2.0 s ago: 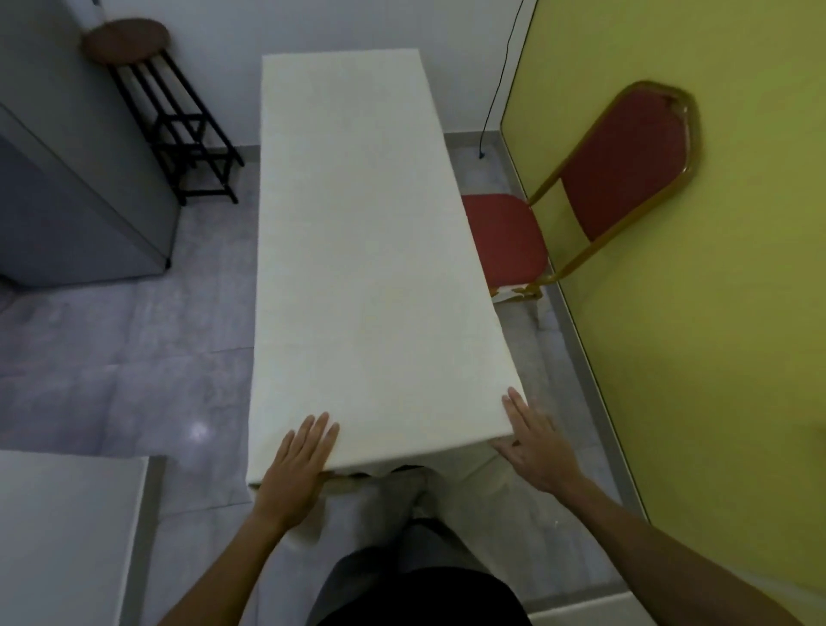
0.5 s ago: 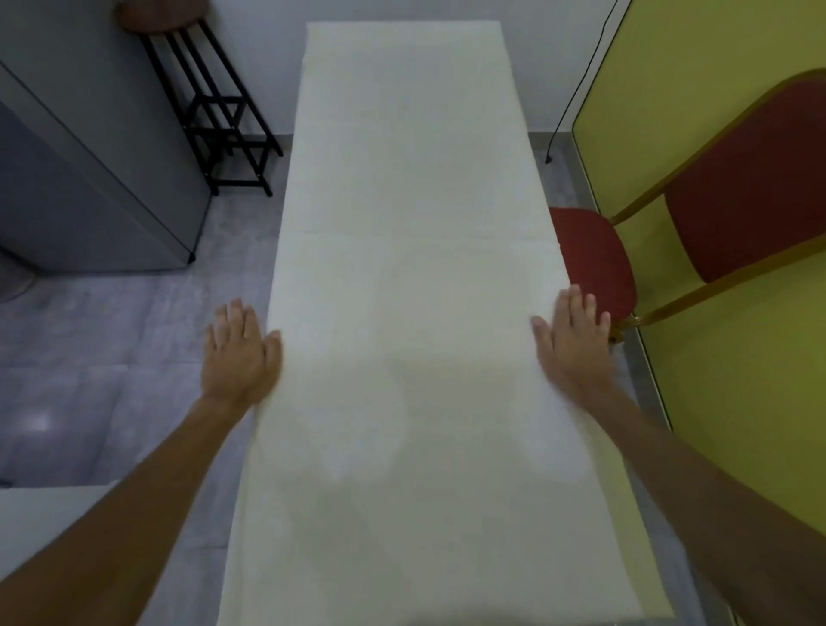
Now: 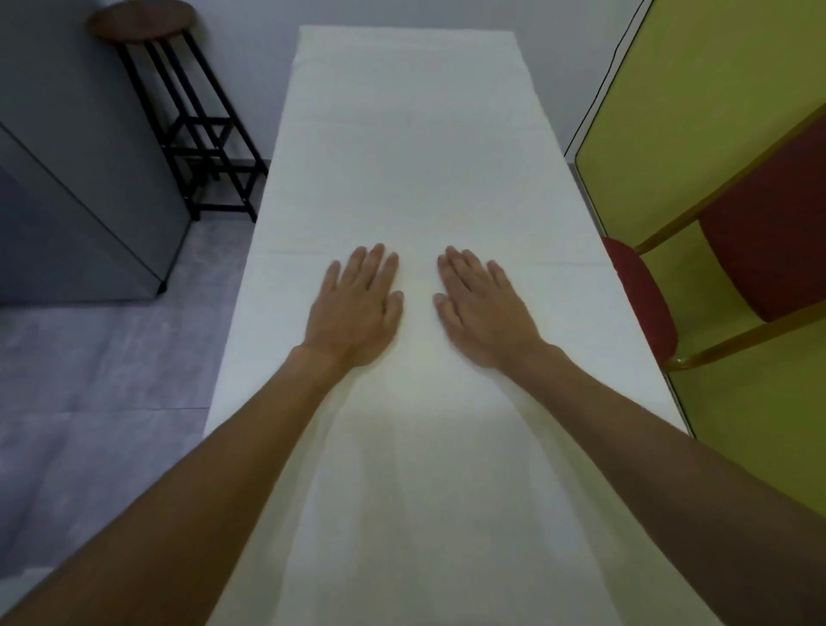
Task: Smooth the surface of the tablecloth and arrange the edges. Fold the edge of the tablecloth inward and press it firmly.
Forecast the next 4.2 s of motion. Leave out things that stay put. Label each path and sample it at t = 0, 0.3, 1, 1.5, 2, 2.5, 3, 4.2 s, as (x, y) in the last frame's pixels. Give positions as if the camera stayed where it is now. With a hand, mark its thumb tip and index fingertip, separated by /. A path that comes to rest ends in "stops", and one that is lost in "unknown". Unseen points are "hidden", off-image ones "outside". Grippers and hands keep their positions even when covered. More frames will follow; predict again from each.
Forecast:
white tablecloth: (419, 258) (421, 263) (417, 262) (433, 314) (452, 360) (459, 426) (454, 444) (531, 552)
left hand: (393, 292)/(387, 253) (273, 266)/(256, 232) (276, 204)/(255, 181) (283, 353)/(267, 313) (427, 541)/(403, 463) outside/(370, 566) outside/(188, 610) outside
right hand: (443, 296)/(448, 258) (563, 262)/(589, 240) (543, 217)/(569, 201) (536, 334)/(550, 291) (458, 533)/(479, 455) (536, 623)/(564, 526) outside/(745, 580) outside

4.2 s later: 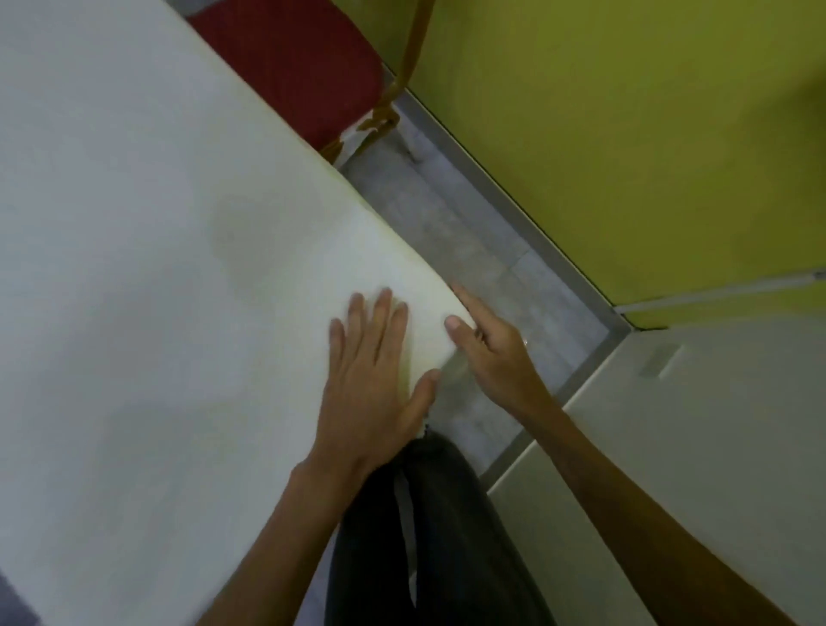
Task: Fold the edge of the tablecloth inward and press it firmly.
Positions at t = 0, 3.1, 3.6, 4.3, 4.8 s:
white tablecloth: (168, 310) (295, 325) (338, 322) (300, 311) (348, 307)
left hand: (431, 363)/(403, 301) (487, 328)/(472, 288) (490, 319)/(471, 281) (487, 321)/(469, 279) (484, 317)/(467, 258)
right hand: (453, 317)/(446, 291) (441, 352)/(415, 357) (485, 298)/(462, 293) (455, 335)/(424, 341) (477, 287)/(436, 288)

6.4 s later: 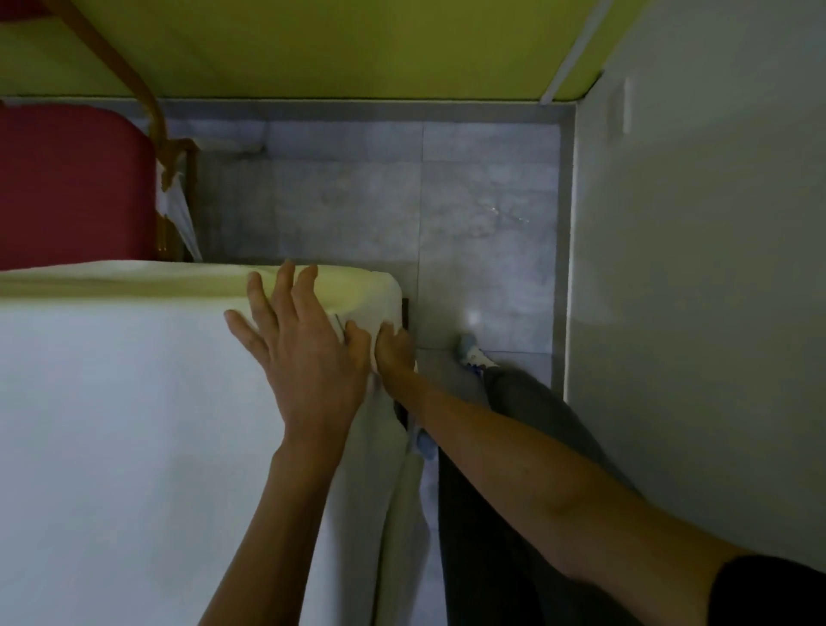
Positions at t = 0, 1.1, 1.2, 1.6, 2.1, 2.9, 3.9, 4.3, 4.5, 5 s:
white tablecloth: (168, 445) (260, 471) (257, 466) (261, 481) (276, 450) (68, 570) outside outside outside outside
left hand: (352, 316)/(311, 272) (353, 313)/(367, 311) (365, 318)/(367, 317) (361, 316)/(358, 299) (358, 318)/(361, 294) (329, 481)/(275, 415) outside outside outside outside
right hand: (380, 318)/(382, 327) (402, 377)/(401, 344) (382, 384)/(388, 347) (407, 356)/(405, 334) (384, 295)/(390, 309) (253, 304)/(270, 254) outside outside outside outside

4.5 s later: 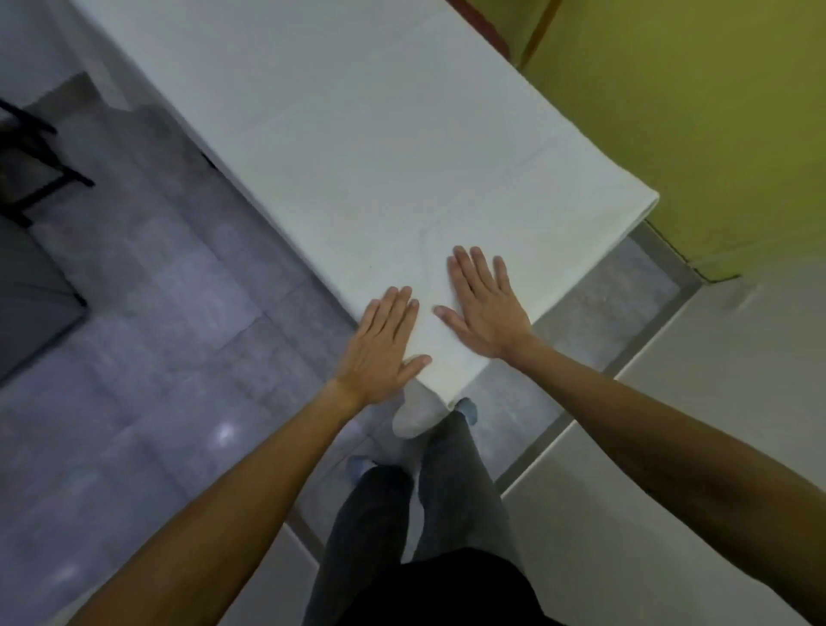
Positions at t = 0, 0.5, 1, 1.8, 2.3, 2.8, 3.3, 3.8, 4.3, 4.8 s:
white tablecloth: (368, 148) (357, 90) (350, 94) (399, 149) (436, 179) (446, 201) (469, 246) (471, 275) (468, 266) (472, 249)
left hand: (426, 355)/(409, 305) (337, 281)/(330, 232) (390, 269)/(407, 231) (453, 390)/(491, 385) (436, 403)/(446, 392) (438, 409)/(438, 409) (441, 421)/(443, 411) (443, 413)/(446, 413) (443, 414)/(445, 417) (447, 407)/(488, 411)
right hand: (441, 306)/(457, 260) (443, 302)/(463, 257) (421, 304)/(469, 296) (461, 407)/(481, 394) (441, 410)/(444, 412) (413, 414)/(415, 418) (394, 434)/(399, 431) (437, 415)/(445, 414) (417, 422)/(430, 417) (399, 439)/(405, 431)

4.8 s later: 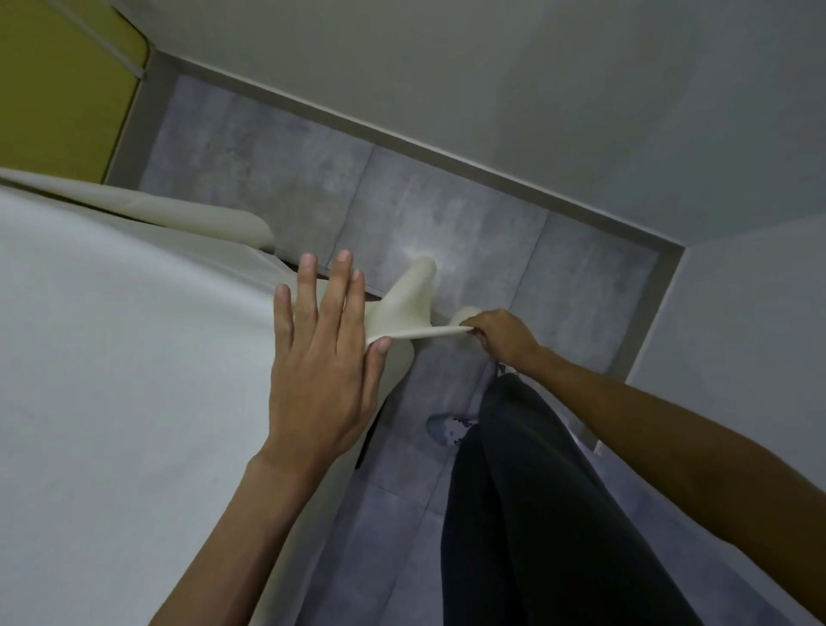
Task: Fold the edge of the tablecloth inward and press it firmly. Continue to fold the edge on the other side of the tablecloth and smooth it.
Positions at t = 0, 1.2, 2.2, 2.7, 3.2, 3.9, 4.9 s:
white tablecloth: (136, 400) (117, 399) (150, 347) (140, 364) (89, 423) (41, 570) outside
left hand: (375, 330)/(348, 269) (380, 314)/(374, 318) (376, 320)/(356, 326) (376, 318)/(358, 325) (379, 326)/(326, 272) (275, 448)/(220, 422) outside
right hand: (473, 330)/(462, 325) (318, 229)/(312, 233) (271, 275)/(284, 273) (282, 230)/(297, 239) (308, 281)/(318, 284) (279, 421)/(234, 391) outside/(127, 552)

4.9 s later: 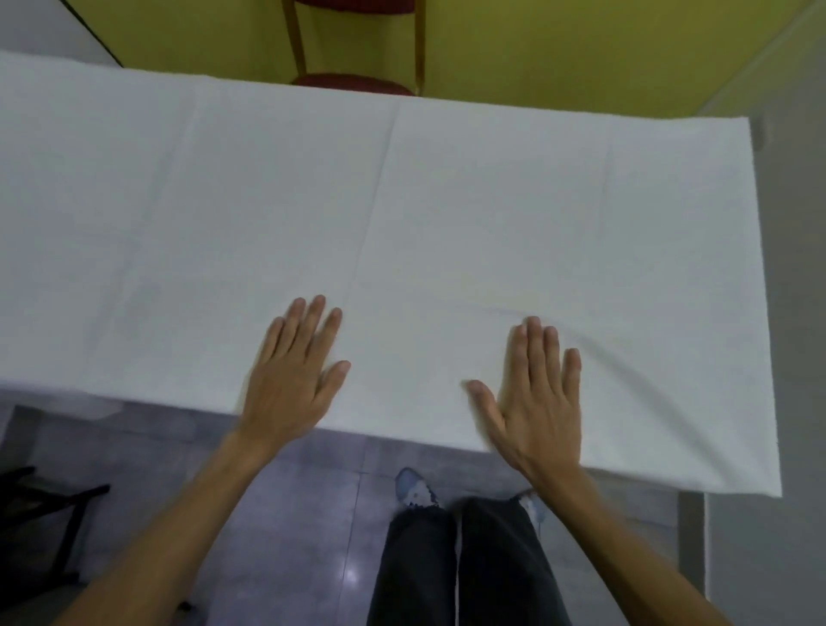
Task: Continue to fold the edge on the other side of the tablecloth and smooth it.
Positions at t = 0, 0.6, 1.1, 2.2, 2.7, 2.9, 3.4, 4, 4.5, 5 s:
white tablecloth: (374, 265) (325, 263) (296, 240) (213, 229) (139, 231) (121, 229) (110, 210) outside outside outside
left hand: (342, 362)/(330, 313) (311, 390)/(286, 336) (347, 289)/(348, 247) (33, 204)/(23, 170) outside outside outside outside outside outside
right hand: (479, 382)/(529, 331) (474, 383)/(525, 335) (372, 272)/(405, 233) (78, 208)/(131, 161) outside/(54, 304) outside/(81, 283) outside/(66, 274) outside outside outside

